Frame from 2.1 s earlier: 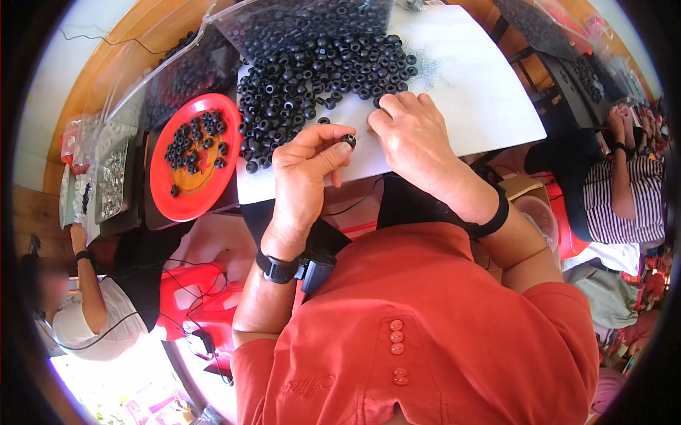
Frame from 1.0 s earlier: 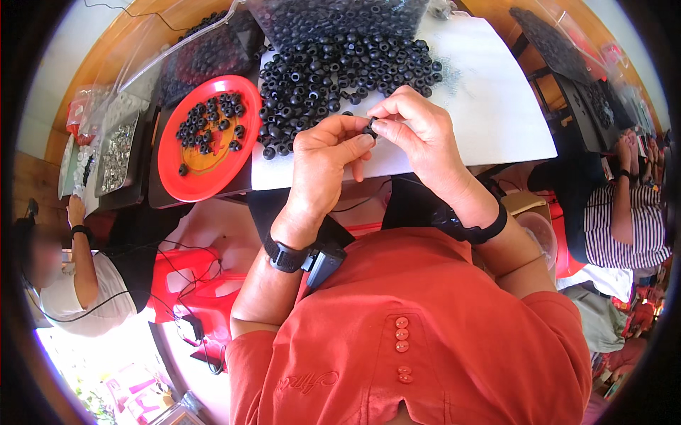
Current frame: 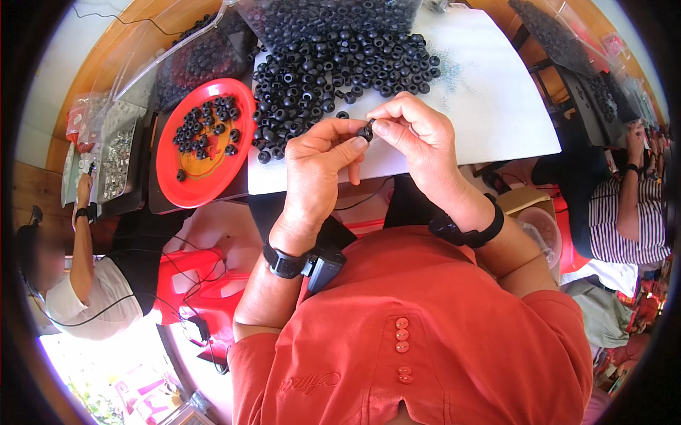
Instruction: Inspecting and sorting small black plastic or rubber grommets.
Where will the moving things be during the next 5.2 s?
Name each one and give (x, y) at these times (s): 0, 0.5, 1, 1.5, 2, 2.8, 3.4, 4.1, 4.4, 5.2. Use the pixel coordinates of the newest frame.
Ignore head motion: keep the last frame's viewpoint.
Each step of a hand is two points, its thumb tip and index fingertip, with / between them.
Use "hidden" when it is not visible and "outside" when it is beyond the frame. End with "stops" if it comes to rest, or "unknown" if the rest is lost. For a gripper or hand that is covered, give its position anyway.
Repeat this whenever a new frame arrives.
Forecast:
small black grommet: (365, 133) (363, 133) (364, 136) (362, 136) (362, 135) (377, 145) (350, 149) (203, 179) stops
small black grommet: (342, 116) (342, 116) (342, 116) (342, 116) (342, 116) (342, 116) (342, 116) (342, 117) (367, 128) (378, 134)
left hand: (362, 138)/(364, 127) (360, 137)/(362, 129) (362, 140)/(363, 131) (360, 140)/(359, 130) (358, 137)/(359, 128) (375, 148)/(384, 149) (345, 155)/(352, 156) (336, 128)/(340, 113) (360, 139)/(362, 128) (366, 143)/(373, 129)
right hand: (376, 126)/(379, 122) (370, 127)/(373, 122) (378, 134)/(382, 131) (378, 135)/(375, 126) (382, 131)/(369, 124) (378, 152)/(391, 142) (381, 176)/(392, 156) (417, 114)/(419, 112) (419, 124)/(421, 121) (440, 123)/(435, 118)

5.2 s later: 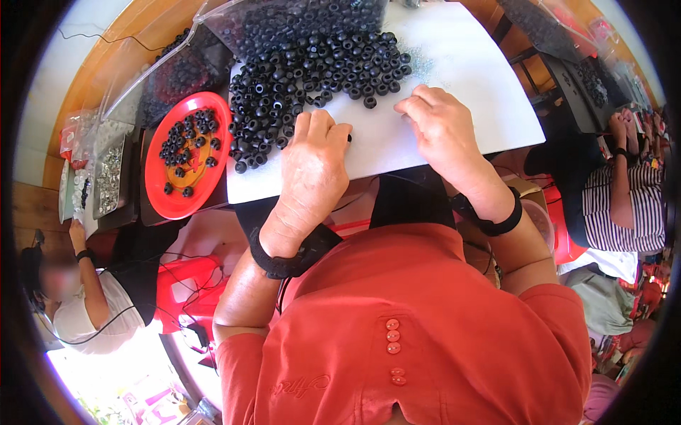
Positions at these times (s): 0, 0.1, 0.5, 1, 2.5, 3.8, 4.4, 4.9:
small black grommet: (349, 137) (351, 137) (348, 137) (340, 143) (322, 153) (344, 138) stops
left hand: (339, 146)/(345, 131) (339, 148)/(347, 133) (339, 146)/(345, 132) (341, 153)/(343, 139) (322, 160)/(325, 147) (342, 141)/(347, 131) (339, 139)/(343, 132) (342, 143)/(342, 134)
right hand: (413, 121)/(407, 116) (414, 123)/(408, 118) (424, 121)/(411, 114) (355, 145)/(353, 134) (388, 126)/(387, 123) (351, 128)/(354, 124) (345, 130)/(346, 128) (352, 134)/(351, 129)

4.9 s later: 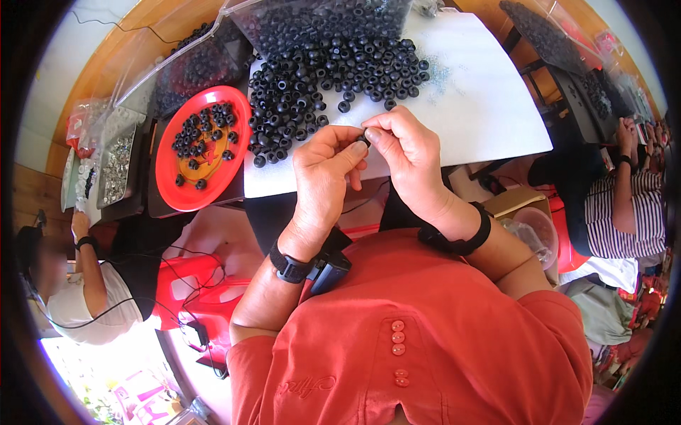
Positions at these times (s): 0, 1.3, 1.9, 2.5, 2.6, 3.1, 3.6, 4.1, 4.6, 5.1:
small black grommet: (363, 140) (363, 142) (371, 145) hidden hidden hidden (388, 142) (398, 133) hidden hidden
left hand: (361, 143)/(361, 135) (357, 139)/(363, 137) (367, 142)/(373, 149) (371, 160)/(378, 146) (375, 162)/(384, 149) (377, 161)/(387, 144) (383, 153)/(386, 142) (392, 142)/(390, 139) (397, 154)/(395, 149) (395, 146)/(394, 141)
right hand: (372, 134)/(372, 129) (363, 148)/(375, 140) (367, 151)/(382, 145) (390, 149)/(390, 140) (391, 147)/(390, 140) (392, 150)/(391, 137) (399, 138)/(397, 136) (408, 137)/(410, 134) (412, 144)/(418, 138) (407, 135)/(411, 131)

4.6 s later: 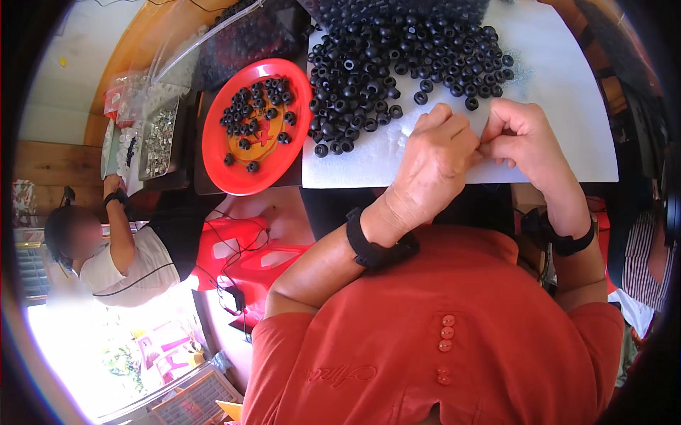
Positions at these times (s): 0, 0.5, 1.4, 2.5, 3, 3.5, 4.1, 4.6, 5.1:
left hand: (471, 157)/(470, 153) (470, 148)/(470, 144) (463, 134)/(464, 129) (461, 137)/(459, 133) (460, 146)/(461, 142) (474, 162)/(481, 153) (385, 149)/(386, 109) (535, 158)/(533, 91) (498, 203)/(515, 139)
right hand: (488, 149)/(496, 145) (485, 138)/(490, 136) (479, 133)/(483, 126) (477, 137)/(478, 134) (477, 144)/(476, 137) (538, 118)/(539, 123) (525, 111)/(521, 98) (543, 115)/(541, 93) (529, 132)/(525, 115)

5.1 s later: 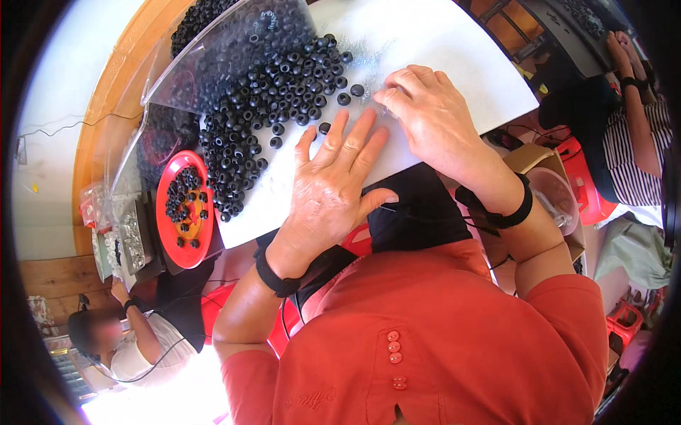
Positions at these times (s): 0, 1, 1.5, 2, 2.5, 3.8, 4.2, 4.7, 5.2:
small black grommet: (325, 127) (325, 127) (325, 127) (317, 144) (313, 163) (313, 163) (313, 163) (307, 170) (309, 172)
left hand: (393, 198)/(380, 131) (286, 184)/(279, 165) (300, 170)/(286, 147) (313, 154)/(310, 135) (304, 158)/(290, 133) (312, 162)/(309, 161) (299, 174)/(299, 154) (318, 173)/(292, 165) (310, 184)/(299, 173)
right hand: (402, 113)/(387, 99) (321, 141)/(323, 136) (333, 141)/(331, 133) (349, 147)/(357, 140) (351, 148)/(360, 142) (361, 118)/(366, 115) (360, 139)/(364, 134) (353, 153)/(357, 148) (348, 152)/(352, 147)

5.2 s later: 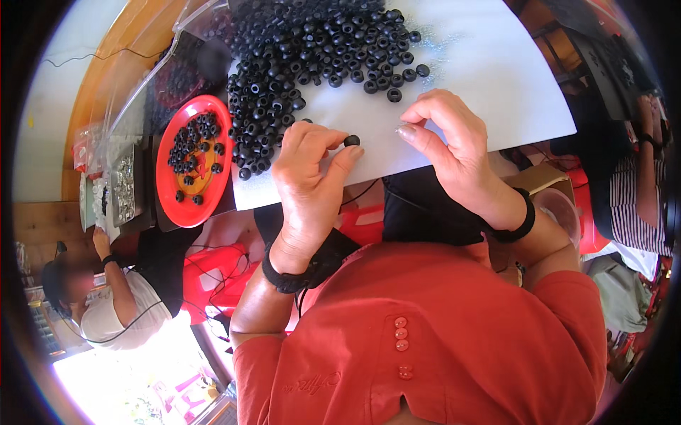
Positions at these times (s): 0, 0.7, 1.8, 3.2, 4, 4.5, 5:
left hand: (353, 153)/(344, 139) (334, 147)/(338, 130) (336, 147)/(345, 133) (350, 150)/(354, 135) (354, 154)/(355, 138) (356, 156)/(355, 141) (338, 148)/(343, 133)
right hand: (407, 128)/(415, 123) (359, 131)/(366, 127) (359, 141)/(361, 139) (382, 97)/(351, 69) (340, 78)/(330, 75) (379, 83)/(374, 78) (347, 132)/(350, 130)

